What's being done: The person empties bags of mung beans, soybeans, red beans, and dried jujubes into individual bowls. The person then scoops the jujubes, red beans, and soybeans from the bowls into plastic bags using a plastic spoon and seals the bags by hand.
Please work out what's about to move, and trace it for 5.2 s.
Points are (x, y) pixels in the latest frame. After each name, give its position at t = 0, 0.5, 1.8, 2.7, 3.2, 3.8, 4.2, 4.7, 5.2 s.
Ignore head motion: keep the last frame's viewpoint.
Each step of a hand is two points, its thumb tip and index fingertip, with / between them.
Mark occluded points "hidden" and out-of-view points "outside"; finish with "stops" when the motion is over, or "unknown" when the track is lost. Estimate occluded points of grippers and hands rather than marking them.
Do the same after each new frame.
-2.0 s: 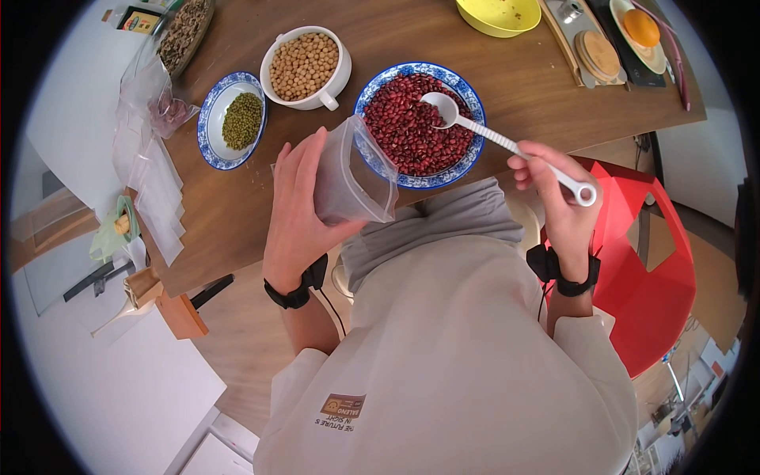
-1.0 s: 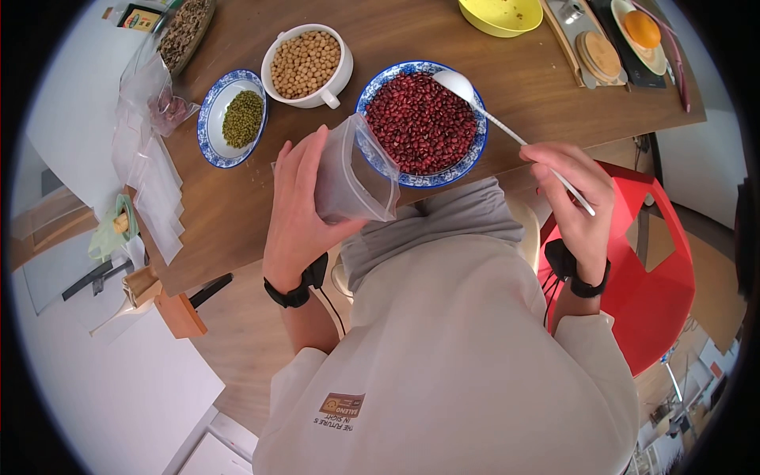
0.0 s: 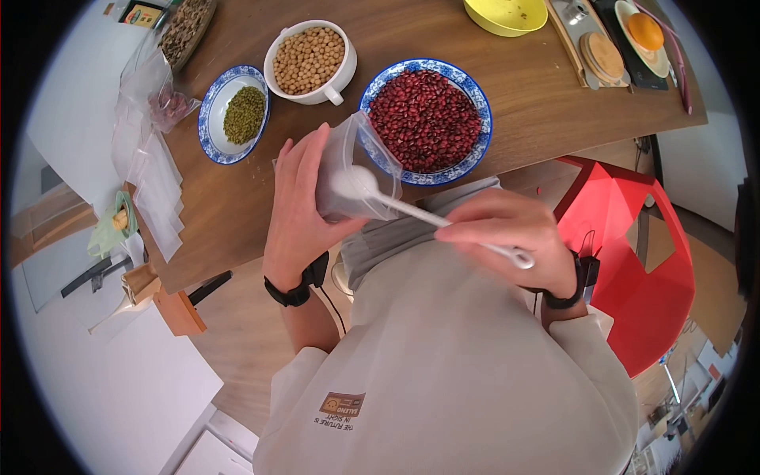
white plastic spoon: (416, 213) (493, 144) (495, 142) (441, 204) (488, 147) (429, 211) (503, 131) (507, 138) (426, 210)
left hand: (363, 212)/(326, 127) (366, 212)/(328, 128) (365, 213)/(327, 128) (366, 213)/(328, 129) (367, 211)/(328, 126) (371, 210)/(330, 121) (386, 221)/(333, 117) (386, 214)/(332, 108) (383, 210)/(327, 106)
right hand: (467, 240)/(451, 229) (526, 174)/(517, 157) (526, 176)/(520, 157) (487, 230)/(473, 220) (517, 175)/(509, 158) (475, 234)/(462, 220) (533, 180)/(526, 163) (541, 161)/(528, 144) (471, 238)/(458, 227)

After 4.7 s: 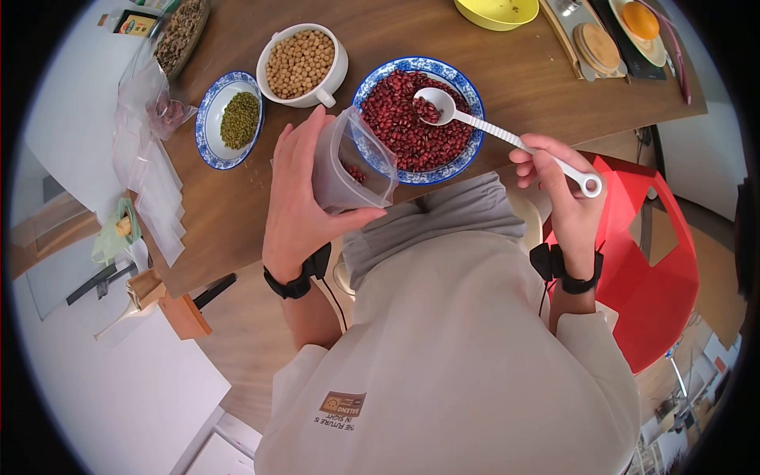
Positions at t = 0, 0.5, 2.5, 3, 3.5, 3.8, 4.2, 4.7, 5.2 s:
white plastic spoon: (499, 133) (417, 209) (491, 136) (408, 209) (481, 133) (485, 137) (414, 208) (486, 122) (481, 139)
left hand: (380, 213)/(322, 110) (377, 210)/(317, 109) (377, 204)/(319, 111) (377, 203)/(318, 112) (376, 203)/(319, 113) (377, 203)/(320, 112) (377, 202)/(319, 112) (367, 202)/(317, 111) (376, 204)/(320, 112)
right hand: (535, 155)/(521, 138) (464, 236)/(449, 224) (522, 162)/(514, 141) (458, 234)/(443, 223) (517, 166)/(508, 148) (519, 162)/(511, 142) (458, 232)/(444, 217) (522, 165)/(512, 144) (524, 169)/(514, 147)

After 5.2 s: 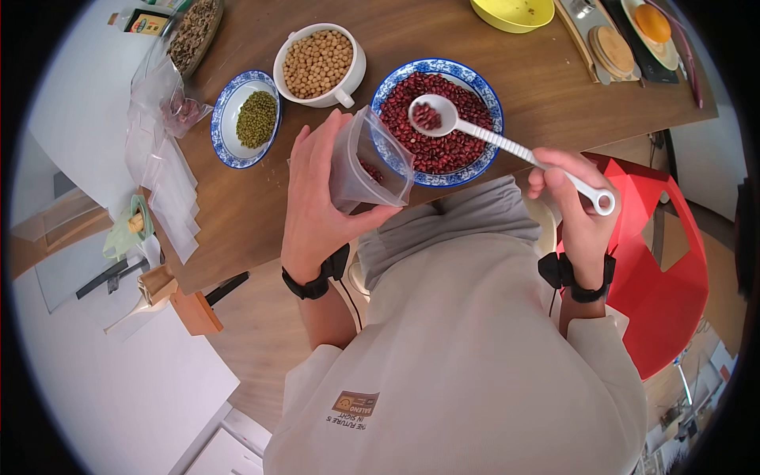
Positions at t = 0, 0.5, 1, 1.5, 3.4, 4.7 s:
white plastic spoon: (501, 142) (476, 171) (496, 145) (447, 208) (493, 142) (496, 145)
right hand: (543, 173)/(534, 151) (514, 217)/(503, 202) (525, 177)/(519, 155) (494, 228)/(480, 212) (528, 175)/(518, 154) (530, 174)/(522, 155)

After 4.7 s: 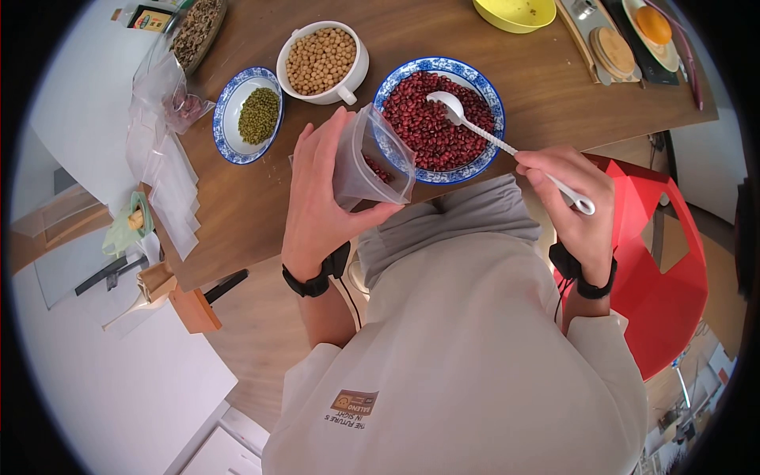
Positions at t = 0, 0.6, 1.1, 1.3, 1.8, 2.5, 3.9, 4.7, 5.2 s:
white plastic spoon: (498, 142) (436, 209) (494, 137) (500, 138) (433, 207) (495, 137) (507, 136) (502, 133) (514, 132)
clear plastic zip bag: (368, 160) (368, 161) (368, 160) (368, 160) (368, 161) (357, 166) (340, 190) (344, 184) (353, 166)
left hand: (396, 204)/(344, 111) (397, 203)/(344, 111) (397, 205)/(345, 114) (393, 205)/(344, 111) (393, 204)/(343, 110) (394, 205)/(344, 114) (391, 220)/(326, 126) (386, 211)/(329, 121) (393, 197)/(342, 110)
right hand: (531, 172)/(523, 152) (487, 235)/(473, 221) (528, 170)/(519, 151) (531, 163)/(524, 144) (487, 232)/(472, 217) (531, 166)/(522, 149) (546, 165)/(536, 142) (536, 171)/(526, 154) (558, 159)/(548, 143)

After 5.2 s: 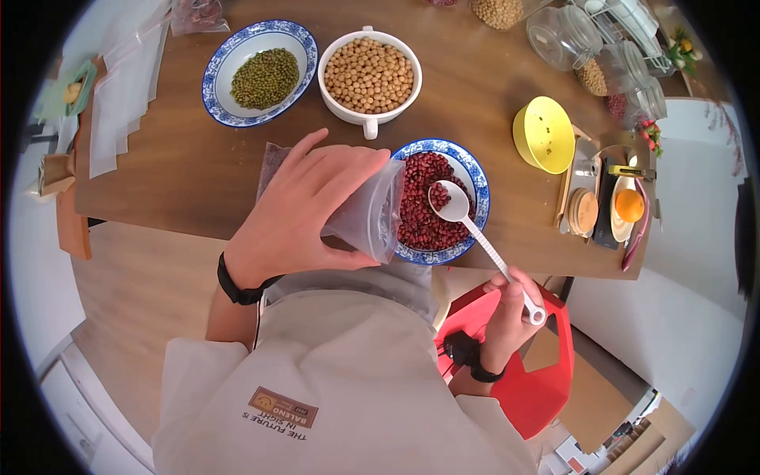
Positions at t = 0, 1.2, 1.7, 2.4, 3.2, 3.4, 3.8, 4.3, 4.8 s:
white plastic spoon: (487, 247) (478, 253) (443, 278) (476, 257) (483, 254) (467, 255) (458, 275) (471, 265) (471, 256)
right hand: (510, 285)/(508, 268) (495, 290)/(495, 274) (448, 318)/(452, 312) (486, 289)/(490, 273) (483, 291)/(490, 280) (474, 289)/(480, 277) (473, 307)/(475, 293) (474, 307)/(481, 301) (476, 286)/(484, 273)

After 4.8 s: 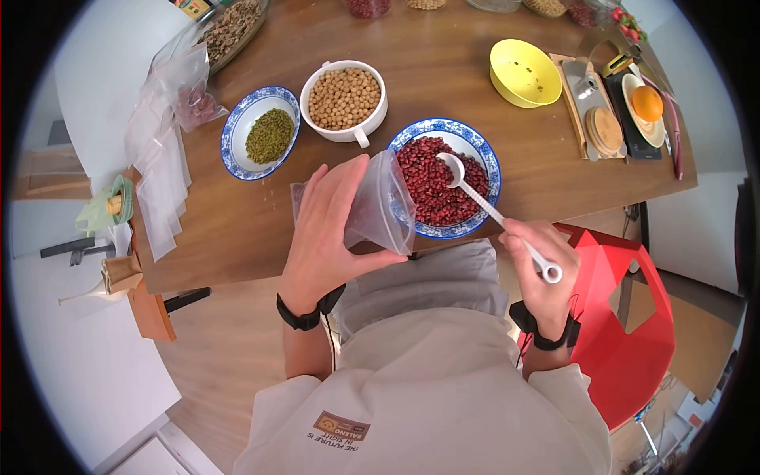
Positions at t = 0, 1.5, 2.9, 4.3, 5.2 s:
white plastic spoon: (489, 209) (495, 210) (470, 233) (465, 243) (488, 211)
right hand: (508, 239)/(508, 221) (521, 237)/(519, 221) (497, 262)/(494, 246) (495, 269)/(490, 252) (512, 241)/(509, 225)

